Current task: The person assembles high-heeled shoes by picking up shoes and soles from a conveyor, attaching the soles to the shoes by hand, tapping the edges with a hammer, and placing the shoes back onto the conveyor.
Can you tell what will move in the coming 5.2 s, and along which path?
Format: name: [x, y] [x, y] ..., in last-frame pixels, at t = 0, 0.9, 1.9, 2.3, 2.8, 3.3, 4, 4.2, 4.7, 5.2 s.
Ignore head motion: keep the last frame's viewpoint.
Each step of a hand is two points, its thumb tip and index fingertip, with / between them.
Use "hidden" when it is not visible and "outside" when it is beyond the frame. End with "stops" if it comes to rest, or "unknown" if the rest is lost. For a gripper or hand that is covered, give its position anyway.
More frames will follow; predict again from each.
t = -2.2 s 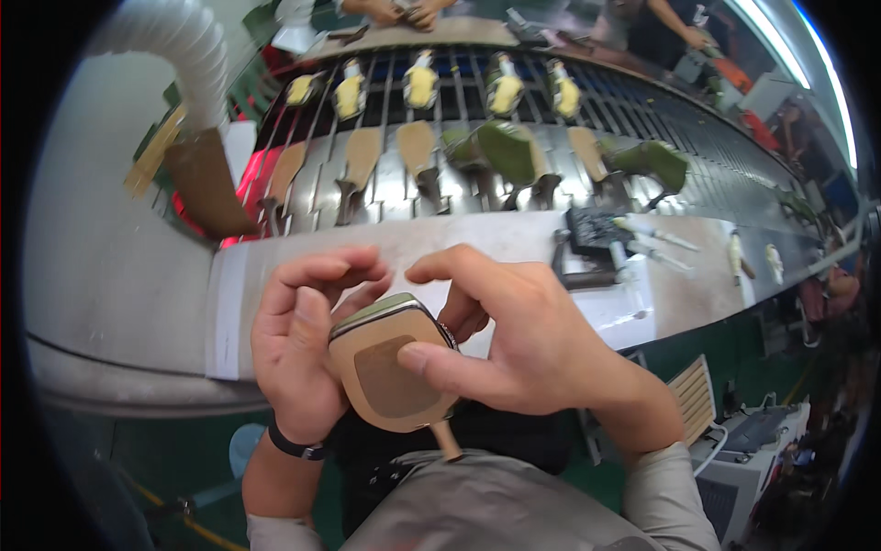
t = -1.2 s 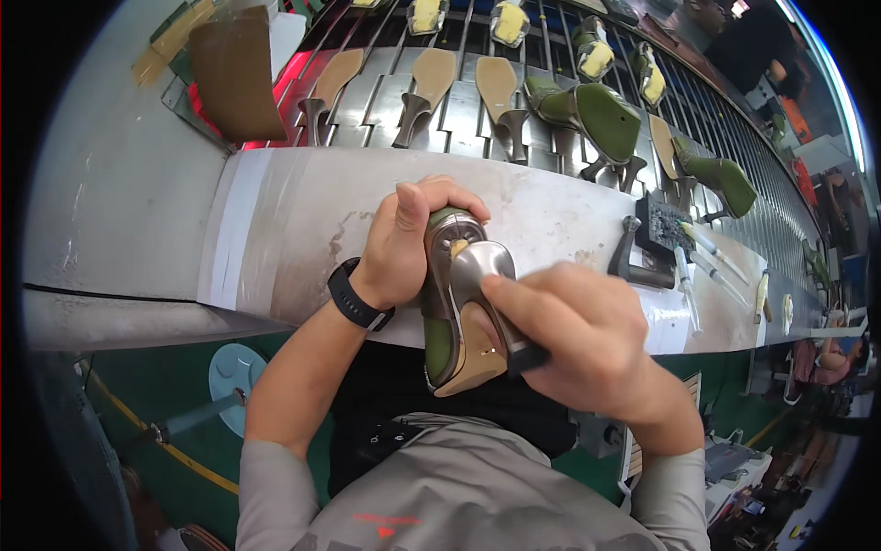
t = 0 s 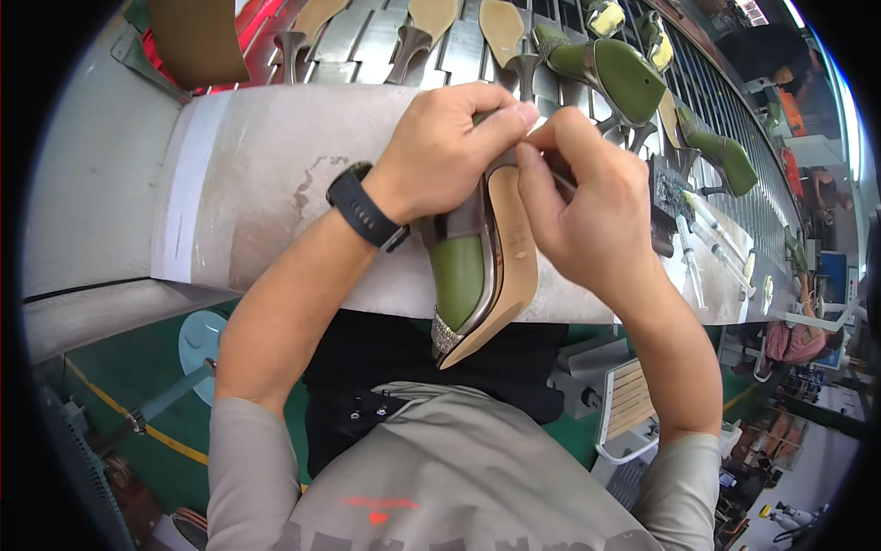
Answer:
green-lasted high-heeled shoe with tan sole: [479, 241] [481, 240] [475, 237] [474, 234] [489, 224] [482, 222] [485, 222] [487, 218] [510, 223] [522, 232]
black cobbler's hammer: [658, 234] [658, 234] [658, 234] [658, 234] [658, 234] [658, 234] [658, 234] [658, 234] [624, 247] [658, 254]
left hand: [517, 107]/[520, 125] [528, 108]/[519, 120] [464, 303]/[472, 229] [463, 300]/[472, 241] [473, 288]/[479, 228] [474, 290]/[483, 235] [472, 284]/[480, 228] [477, 301]/[481, 227] [530, 240]/[536, 147] [528, 240]/[542, 173]
right hand: [515, 159]/[537, 147] [493, 213]/[497, 172] [482, 272]/[495, 202] [469, 283]/[487, 203] [507, 266]/[518, 194] [519, 264]/[516, 202] [498, 266]/[509, 190] [534, 238]/[563, 175] [635, 245]/[620, 213] [616, 236]/[621, 205]

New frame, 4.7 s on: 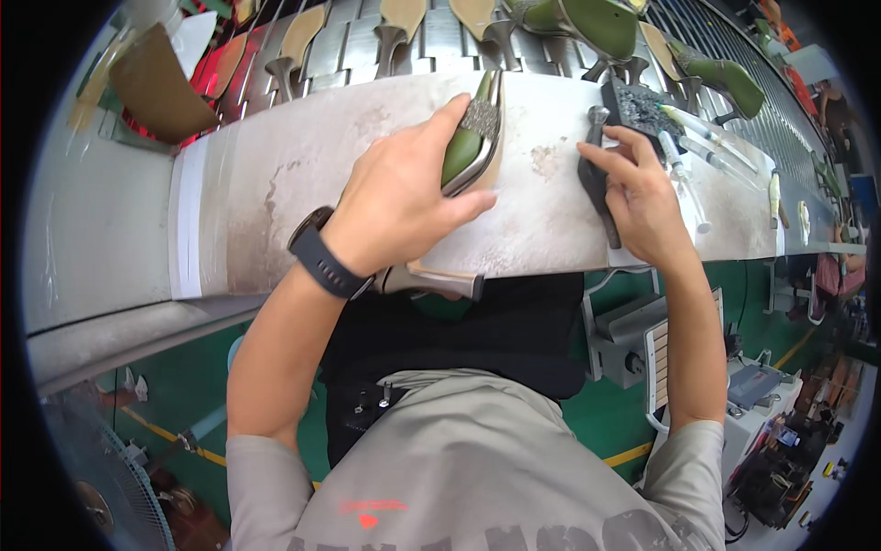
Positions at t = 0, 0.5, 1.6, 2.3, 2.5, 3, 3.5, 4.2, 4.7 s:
green-lasted high-heeled shoe with tan sole: [447, 179] [457, 184] [467, 173] [465, 187] [462, 188] [450, 200] [433, 202] [430, 199] [425, 177]
black cobbler's hammer: [600, 179] [616, 172] [607, 176] [575, 256] [549, 274] [470, 327] [557, 236] [483, 338] [638, 205]
left hand: [474, 191]/[454, 98] [463, 189]/[472, 122] [491, 165]/[475, 130] [480, 145]/[473, 128] [483, 141]/[477, 128] [474, 135]/[473, 134] [421, 159]/[431, 159] [412, 155]/[425, 148] [467, 198]/[464, 109]
right hand: [618, 177]/[588, 145] [566, 162]/[564, 128] [560, 190]/[537, 145] [516, 244]/[522, 193] [495, 263]/[513, 216] [427, 299]/[436, 253] [529, 237]/[536, 195] [430, 307]/[420, 267] [611, 199]/[622, 150]

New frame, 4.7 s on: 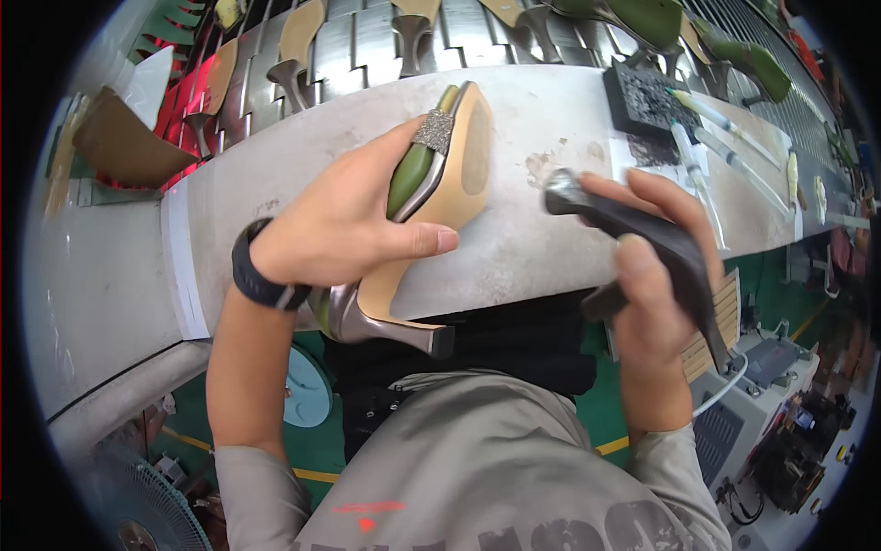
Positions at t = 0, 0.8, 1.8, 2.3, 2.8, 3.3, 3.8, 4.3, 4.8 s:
green-lasted high-heeled shoe with tan sole: [406, 214] [432, 219] [330, 311] [360, 280] [375, 258] [382, 249] [389, 252] [395, 253] [379, 257]
black cobbler's hammer: [647, 245] [578, 105] outside [543, 459] [509, 458] [505, 406] [519, 333] [500, 196] [439, 188]
left hand: [453, 236]/[444, 124] [444, 249]/[431, 129] [511, 323]/[440, 181] [478, 345]/[399, 329] [472, 316]/[406, 301] [444, 328]/[430, 316] [451, 341]/[439, 325] [458, 349]/[442, 331] [449, 345]/[434, 331]
right hand: [615, 239]/[630, 172] [514, 94]/[508, 84] outside/[607, 489] [493, 450]/[491, 411] [472, 443]/[472, 416] [472, 401]/[474, 355] [466, 341]/[463, 297] [450, 251]/[456, 226] [374, 192]/[375, 165]

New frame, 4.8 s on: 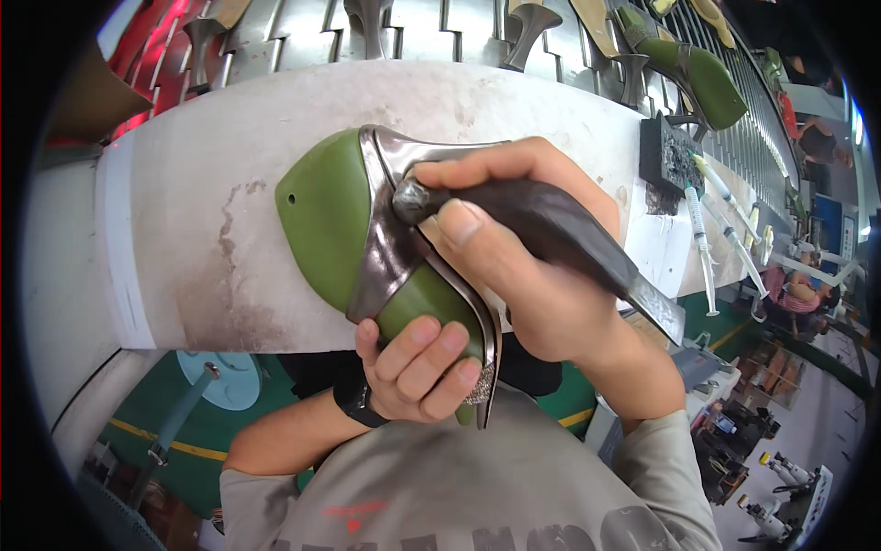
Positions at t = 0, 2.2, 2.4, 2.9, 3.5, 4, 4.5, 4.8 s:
green-lasted high-heeled shoe with tan sole: [396, 269] [240, 345] [317, 153] outside outside stops
black cobbler's hammer: [544, 231] [574, 194] stops
tan sole with metallic high heel: [603, 30] [603, 30] [603, 30] [603, 30] [612, 8] outside outside hidden
left hand: [472, 369]/[475, 363] [346, 363]/[331, 143] [158, 142]/[360, 63] [374, 283]/[354, 235] [348, 281]/[335, 250] [332, 298]/[311, 271] [341, 296]/[324, 272] [351, 285]/[321, 235]
right hand: [458, 214]/[450, 174] [524, 334]/[541, 265] [386, 325]/[456, 195] outside [609, 44]/[611, 41] outside outside outside

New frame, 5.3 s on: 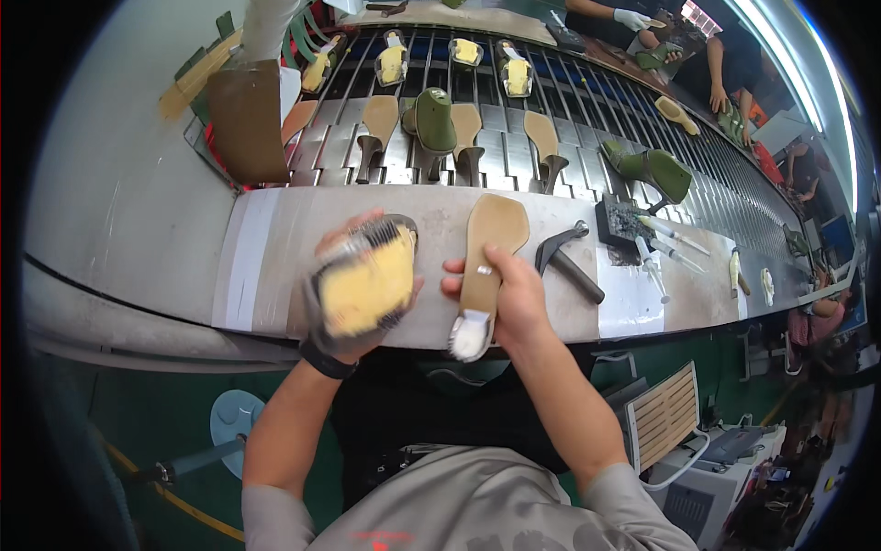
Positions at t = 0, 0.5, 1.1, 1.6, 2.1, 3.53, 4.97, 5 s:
green-lasted shoe upper with yellow glued bottom: [363, 282] [365, 243] [359, 242] [339, 256] [422, 234] [399, 315] [435, 264] [438, 264]
tan sole with metallic high heel: [486, 269] [529, 271] [441, 240] [481, 266] [544, 335] [478, 382] [521, 286] [526, 287]
left hand: [412, 272]/[389, 223] [356, 235]/[355, 196] [351, 273]/[339, 201] [289, 224]/[315, 186] [373, 187]/[394, 136] [444, 386]/[474, 255] [395, 146]/[474, 141] [406, 145]/[482, 139]
right hand: [491, 241]/[466, 249] [514, 216]/[527, 216] [462, 264]/[459, 281] [520, 325]/[523, 315] [548, 358]/[534, 348] [495, 390]/[456, 409] [558, 257]/[494, 278] [564, 255]/[500, 274]

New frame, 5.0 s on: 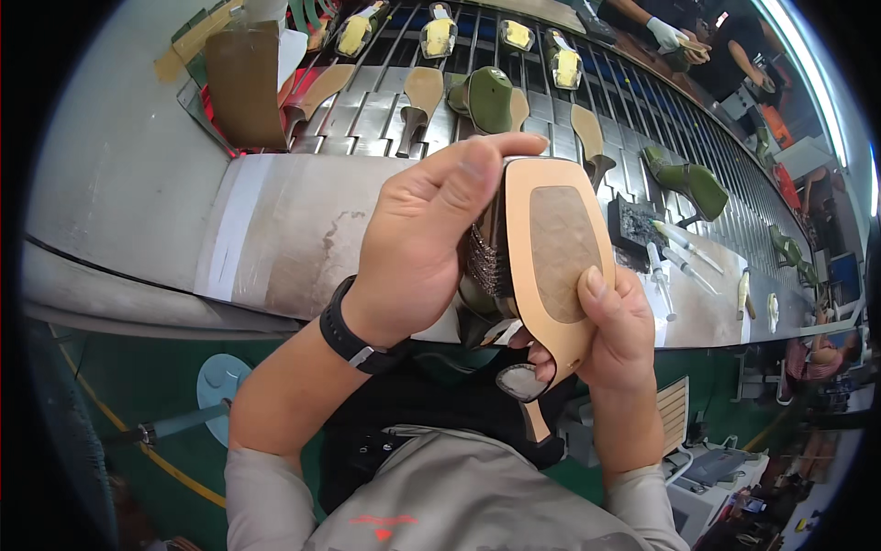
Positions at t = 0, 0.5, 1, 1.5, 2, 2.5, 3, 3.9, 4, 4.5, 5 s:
green-lasted shoe upper with yellow glued bottom: [486, 255] [503, 266] [476, 292] [409, 342] [400, 334] [385, 306] [385, 295] [474, 286] [457, 295] [390, 305] [382, 301]
tan sole with metallic high heel: [556, 282] [569, 280] [511, 338] [378, 405] [355, 386] [350, 347] [343, 329] [463, 313] [444, 325] [424, 350] [410, 337]
left hand: [467, 139]/[534, 140] [521, 163]/[553, 139] [446, 267]/[472, 216] [332, 373]/[381, 306] [355, 310]/[314, 260] [334, 248]/[302, 215] [319, 218]/[294, 196] [335, 274]/[396, 257] [319, 229]/[375, 224] [326, 225]/[424, 237] [309, 239]/[420, 242]
right hand: [594, 258]/[532, 266] [602, 260]/[542, 258] [558, 347]/[498, 344] [405, 441]/[416, 422] [391, 425]/[415, 416] [400, 383]/[424, 383] [392, 355]/[412, 359] [589, 305]/[563, 282] [544, 357]/[523, 326] [433, 351]/[417, 317] [428, 323]/[408, 284]

